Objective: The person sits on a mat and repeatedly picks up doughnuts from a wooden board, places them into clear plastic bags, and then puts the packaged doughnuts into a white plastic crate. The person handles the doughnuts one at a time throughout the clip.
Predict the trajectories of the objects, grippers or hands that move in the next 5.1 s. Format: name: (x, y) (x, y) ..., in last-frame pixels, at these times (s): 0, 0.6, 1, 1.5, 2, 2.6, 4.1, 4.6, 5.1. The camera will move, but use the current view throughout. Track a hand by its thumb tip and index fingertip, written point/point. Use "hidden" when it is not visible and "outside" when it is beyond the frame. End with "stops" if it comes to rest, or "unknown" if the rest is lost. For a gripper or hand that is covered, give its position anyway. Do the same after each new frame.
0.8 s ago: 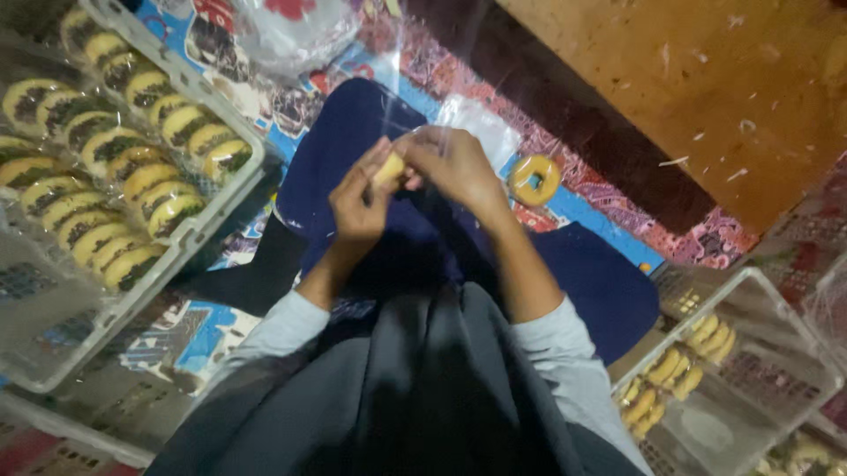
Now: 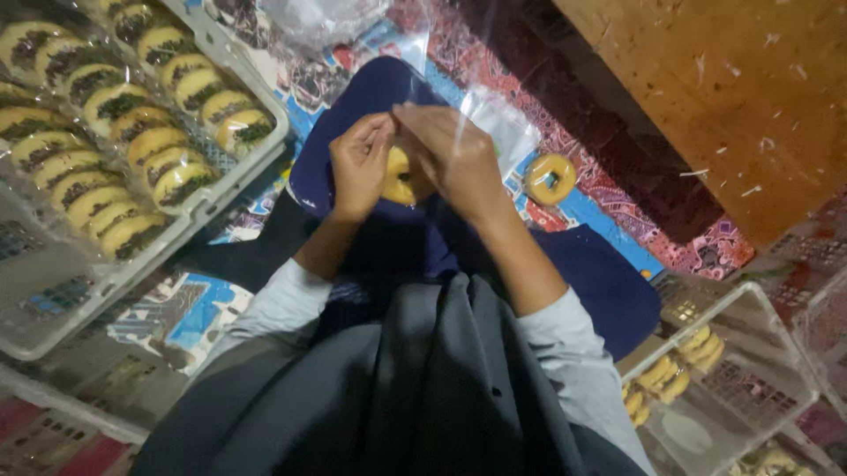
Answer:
doughnut in clear plastic bag: (402, 176) (405, 154) (428, 129) (513, 149) (579, 161) (760, 363) (743, 360) stops
doughnut with chocolate sprinkles: hidden hidden hidden hidden hidden hidden outside outside (790, 64)
clear plastic bag with green print: hidden hidden hidden hidden hidden (505, 147) outside outside (748, 51)
left hand: (390, 128)/(397, 123) (394, 131)/(390, 114) (386, 117)/(391, 126) (489, 149)/(480, 152) (545, 152)/(533, 159) (508, 112)/(510, 108) outside outside (717, 140)/(733, 72)
right hand: (409, 147)/(405, 126) (439, 168)/(435, 142) (479, 118)/(464, 125) (525, 147)/(515, 150) (596, 175)/(601, 162) (750, 364)/(768, 379) outside (813, 76)/outside (709, 91)/(767, 60)

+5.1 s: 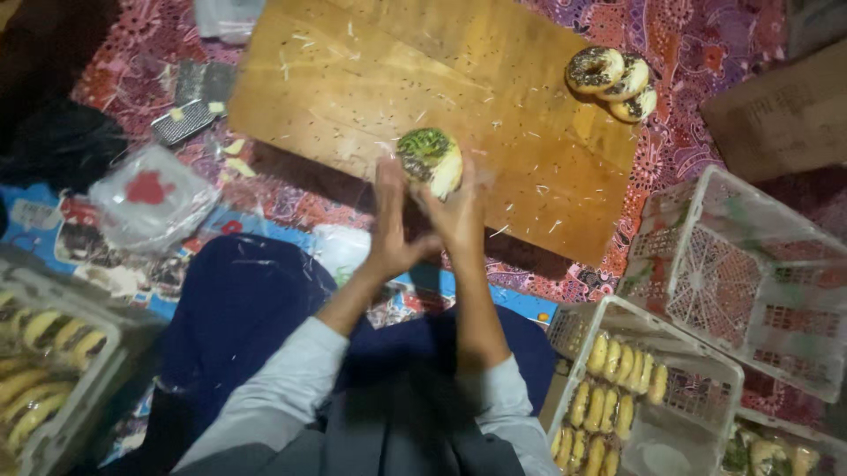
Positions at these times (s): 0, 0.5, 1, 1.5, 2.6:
doughnut with chocolate sprinkles: (430, 161) (226, 335) (208, 335) (242, 325) hidden
clear plastic bag with green print: (426, 153) (248, 306) (236, 312) (259, 305) hidden
left hand: (431, 227)/(408, 177) (224, 285)/(235, 277) (197, 306)/(205, 296) (206, 296)/(225, 286) (347, 235)/(351, 228)
right hand: (417, 190)/(453, 150) (245, 310)/(260, 303) (316, 267)/(308, 251) (278, 291)/(269, 278) (397, 237)/(422, 217)

